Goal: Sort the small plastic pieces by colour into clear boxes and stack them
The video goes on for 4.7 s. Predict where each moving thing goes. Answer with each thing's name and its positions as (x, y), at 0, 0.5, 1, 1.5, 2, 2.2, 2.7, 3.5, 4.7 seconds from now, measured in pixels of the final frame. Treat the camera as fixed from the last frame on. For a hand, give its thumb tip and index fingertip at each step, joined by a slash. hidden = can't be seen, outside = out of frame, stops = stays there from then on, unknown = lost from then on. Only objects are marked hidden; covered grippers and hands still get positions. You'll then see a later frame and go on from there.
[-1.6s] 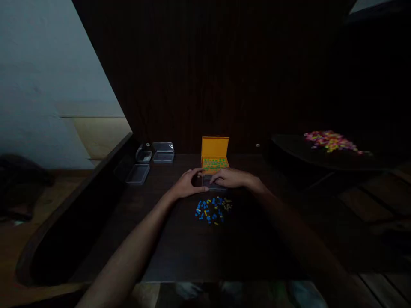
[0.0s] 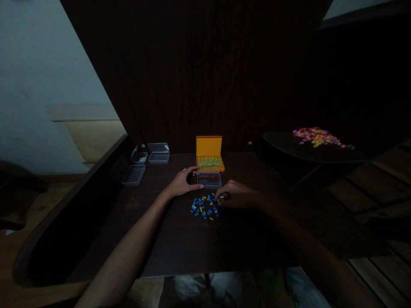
small brown plastic piece: hidden hidden hidden hidden hidden hidden hidden (213, 198) (202, 176)
right hand: (219, 205)/(215, 203) (218, 209)/(215, 207) (219, 207)/(215, 207) (219, 207)/(215, 207) (218, 207)/(214, 206) (218, 207)/(214, 206) (218, 207)/(214, 206) (217, 206)/(216, 204) (207, 183)/(205, 185)

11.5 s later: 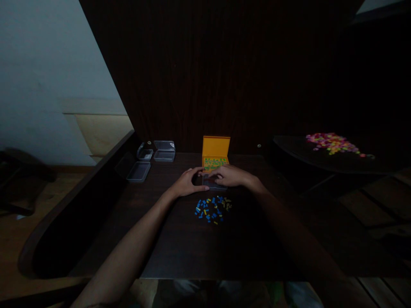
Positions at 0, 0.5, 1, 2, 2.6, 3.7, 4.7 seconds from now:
right hand: (216, 181)/(206, 180) (216, 183)/(206, 181) (213, 183)/(203, 183) (211, 186)/(208, 189) (216, 183)/(205, 179) (230, 204)/(227, 202) (233, 213)/(231, 210)

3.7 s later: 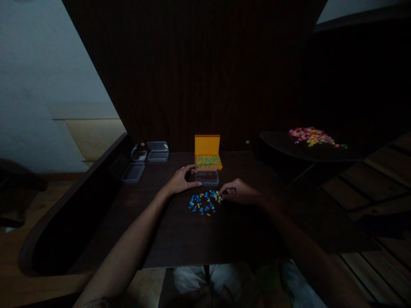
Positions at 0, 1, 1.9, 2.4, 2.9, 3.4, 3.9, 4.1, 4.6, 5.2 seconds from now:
small brown plastic piece: (220, 192) (222, 195) (212, 178) (199, 175) (199, 178) hidden hidden hidden hidden hidden
right hand: (223, 197)/(220, 197) (225, 205)/(223, 203) (214, 181)/(213, 181) (203, 180)/(199, 181) (207, 180)/(199, 182) (207, 180)/(199, 182) (209, 178)/(200, 177) (207, 179)/(199, 178) (206, 180)/(199, 179) (217, 169)/(209, 168)

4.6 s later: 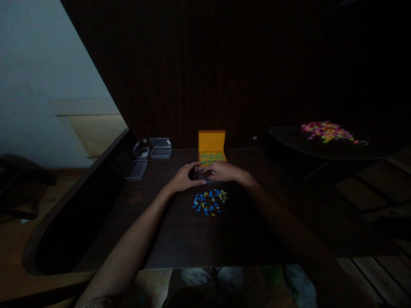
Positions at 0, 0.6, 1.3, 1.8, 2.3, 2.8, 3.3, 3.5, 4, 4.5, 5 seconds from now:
small brown plastic piece: hidden hidden hidden hidden hidden hidden hidden (222, 194) (225, 185) (232, 183) (230, 181)
right hand: (210, 178)/(203, 176) (222, 166)/(214, 166) (229, 194)/(225, 194) (226, 196)/(223, 198) (229, 197)/(224, 197) (226, 197)/(224, 197) (226, 197)/(223, 198) (225, 198)/(222, 197) (226, 188)/(225, 190) (233, 186)/(231, 187) (231, 184)/(230, 184)

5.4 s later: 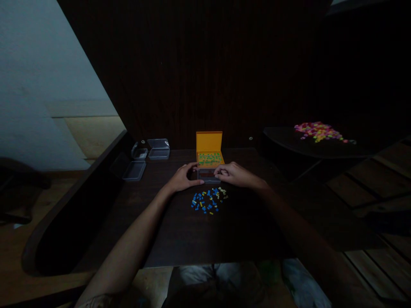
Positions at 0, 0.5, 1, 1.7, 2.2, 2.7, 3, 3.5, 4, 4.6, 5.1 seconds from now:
small brown plastic piece: (215, 174) (201, 175) (202, 174) hidden hidden hidden hidden hidden hidden hidden hidden
right hand: (217, 176)/(216, 177) (203, 178)/(201, 180) (207, 175)/(200, 178) (206, 178)/(199, 181) (205, 177)/(199, 179) (207, 174)/(201, 175) (214, 172)/(209, 175) (228, 193)/(226, 193) (230, 196)/(226, 194) (230, 197)/(226, 196) (222, 196)/(219, 196)

